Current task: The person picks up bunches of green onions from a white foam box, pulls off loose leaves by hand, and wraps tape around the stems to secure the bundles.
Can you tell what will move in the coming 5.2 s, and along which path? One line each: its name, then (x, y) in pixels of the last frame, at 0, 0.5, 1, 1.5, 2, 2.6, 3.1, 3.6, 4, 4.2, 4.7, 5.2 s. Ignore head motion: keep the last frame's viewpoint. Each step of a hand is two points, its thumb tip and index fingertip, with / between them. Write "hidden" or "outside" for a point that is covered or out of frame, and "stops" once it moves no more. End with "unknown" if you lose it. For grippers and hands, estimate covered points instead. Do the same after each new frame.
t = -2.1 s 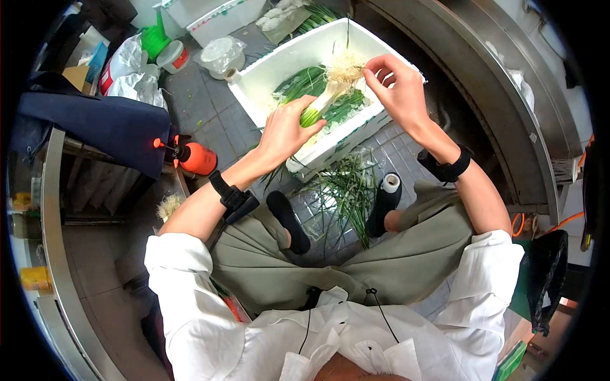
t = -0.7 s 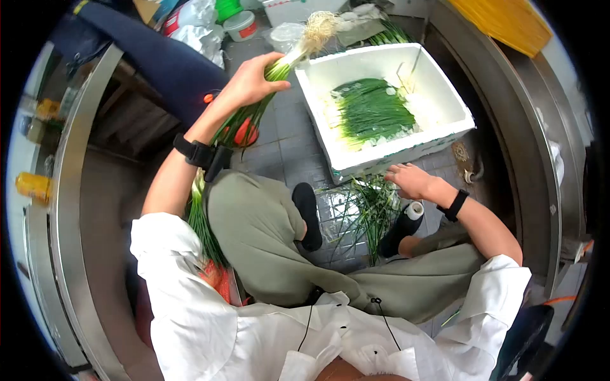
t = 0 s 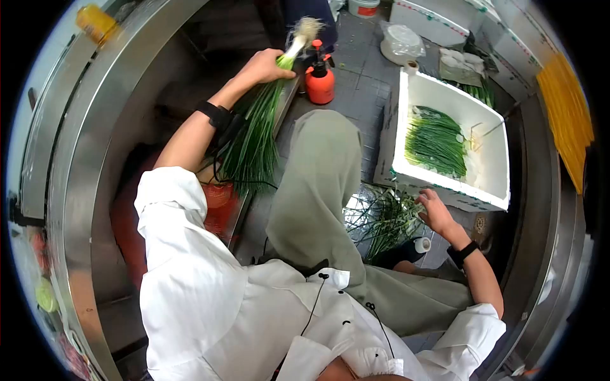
bunch of green onions: (267, 100) (238, 137) (252, 98) stops
bunch of green onions: (434, 160) (434, 160) (434, 160) (434, 160) (434, 160) (434, 160) (428, 158) (428, 158) (428, 161) (438, 152) (463, 143) (443, 131)
bunch of green onions: hidden hidden hidden hidden hidden hidden hidden hidden hidden (446, 145) (474, 138) (471, 137)
left hand: (292, 73)/(282, 60) (244, 116)/(233, 105) (294, 107)/(293, 100) (486, 124)/(476, 121) (435, 88)/(434, 89) (425, 87)/(427, 90) (430, 95)/(431, 100) (432, 98)/(433, 104) (432, 98)/(434, 103) (433, 96)/(434, 100) (448, 123)/(439, 115) (469, 111)/(465, 105)
right hand: (423, 210)/(419, 198) (414, 213)/(411, 204) (426, 213)/(423, 203) (477, 201)/(483, 186) (509, 168)/(510, 163) (404, 158)/(402, 148) (404, 160)/(404, 151) (405, 158)/(404, 148) (412, 148)/(412, 140) (432, 136)/(436, 129) (473, 123)/(477, 121) (476, 117)/(474, 117)

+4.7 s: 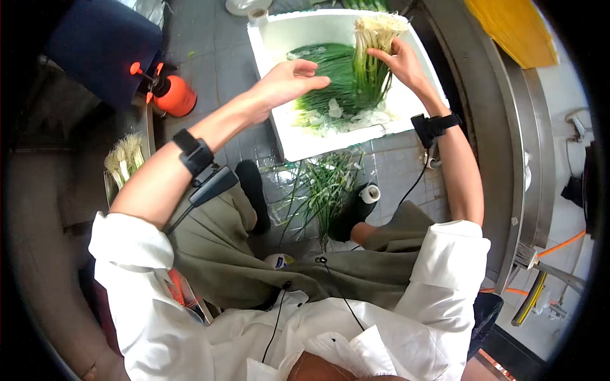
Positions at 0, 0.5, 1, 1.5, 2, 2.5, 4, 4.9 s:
bunch of green onions: (367, 71) (334, 77) (303, 44) (316, 17) (364, 126) (336, 150) (332, 158) (336, 166)
bunch of green onions: (378, 74) (383, 90) (354, 94) (336, 109) stops
left hand: (328, 78)/(313, 66) (355, 42)/(347, 34) (302, 9)/(310, 5) outside (390, 87)/(402, 75) (356, 124)/(368, 122) (366, 142)/(364, 137) (367, 155)/(365, 135)
right hand: (370, 49)/(374, 43) (371, 47)/(368, 44) (374, 65)/(377, 71) (460, 108)/(458, 101) (512, 136)/(505, 131) (370, 134)/(377, 129) (389, 149)/(392, 150) (398, 128)/(404, 130)

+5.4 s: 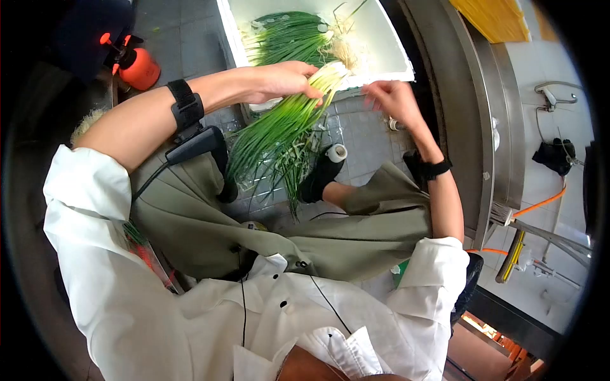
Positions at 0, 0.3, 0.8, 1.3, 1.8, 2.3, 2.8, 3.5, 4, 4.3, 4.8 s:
bunch of green onions: (294, 112) (297, 104) (309, 98) (310, 97) (304, 98) (308, 103) (302, 96) (303, 93) (311, 90) (319, 92) (327, 99)
left hand: (325, 93)/(326, 88) (330, 81)/(329, 78) (331, 68)/(331, 56) (332, 70)/(338, 66) (334, 68)/(335, 66) (346, 88)/(343, 77) (336, 69)/(329, 68) (329, 70)/(322, 57) (333, 62)/(329, 53) (337, 60)/(338, 57) (322, 59)/(316, 61)
right hand: (365, 84)/(364, 90) (339, 96)/(337, 88) (340, 83)/(334, 80) (345, 71)/(335, 71) (351, 67)/(340, 68) (357, 64)/(361, 59) (359, 92)/(363, 91) (342, 79)/(343, 75) (344, 73)/(345, 67) (339, 75)/(345, 67) (345, 79)/(345, 71)

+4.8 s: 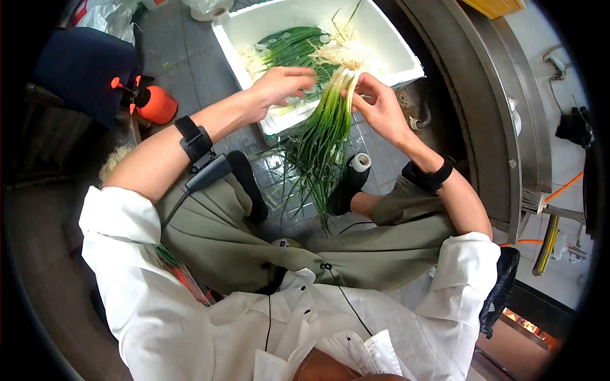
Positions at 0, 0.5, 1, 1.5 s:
left hand: (317, 76)/(315, 77) (307, 86)/(300, 73) (353, 90)/(344, 70) (327, 93)/(340, 80)
right hand: (344, 91)/(343, 83) (346, 88)/(344, 82) (347, 71)/(347, 69) (338, 81)/(343, 74)

